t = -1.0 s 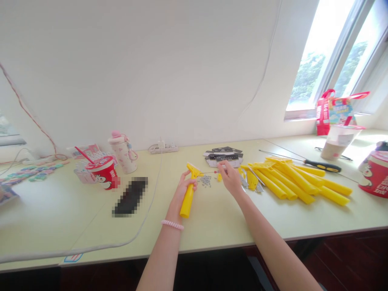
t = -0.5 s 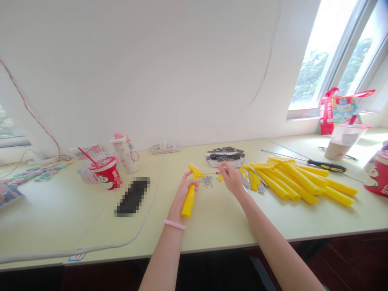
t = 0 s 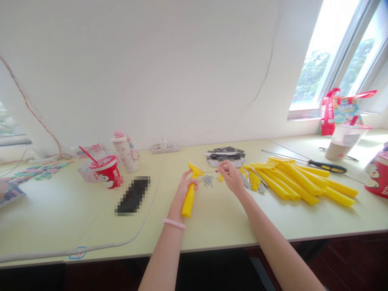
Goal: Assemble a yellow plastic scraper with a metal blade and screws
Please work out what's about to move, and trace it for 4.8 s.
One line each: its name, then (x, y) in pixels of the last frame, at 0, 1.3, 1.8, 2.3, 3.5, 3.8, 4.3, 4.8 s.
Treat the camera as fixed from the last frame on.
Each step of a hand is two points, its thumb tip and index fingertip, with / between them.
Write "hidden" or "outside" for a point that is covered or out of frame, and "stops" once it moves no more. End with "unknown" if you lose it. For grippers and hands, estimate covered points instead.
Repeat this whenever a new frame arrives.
yellow plastic scraper: (191, 192) (191, 191) (191, 190) hidden (193, 192) (197, 196) stops
left hand: (198, 180)/(195, 169) (199, 179)/(193, 168) (192, 173)/(194, 170) unknown
right hand: (220, 168)/(221, 169) (222, 166)/(220, 168) (219, 172)/(214, 170) (220, 177)/(219, 179) (217, 171)/(215, 173) (210, 171)/(209, 174) (211, 172)/(211, 174) (214, 169)/(213, 170)

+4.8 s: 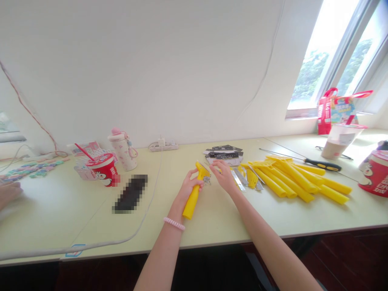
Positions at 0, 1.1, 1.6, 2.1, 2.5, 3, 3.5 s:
small thin screwdriver: hidden (228, 165) (217, 164) stops
left hand: (203, 182)/(200, 170) (199, 178)/(193, 167) stops
right hand: (212, 167)/(211, 168) (230, 160)/(228, 158) (222, 163)/(220, 160) (221, 163)/(219, 161) (221, 163)/(219, 162) (223, 164)/(216, 161) (222, 162)/(219, 167)

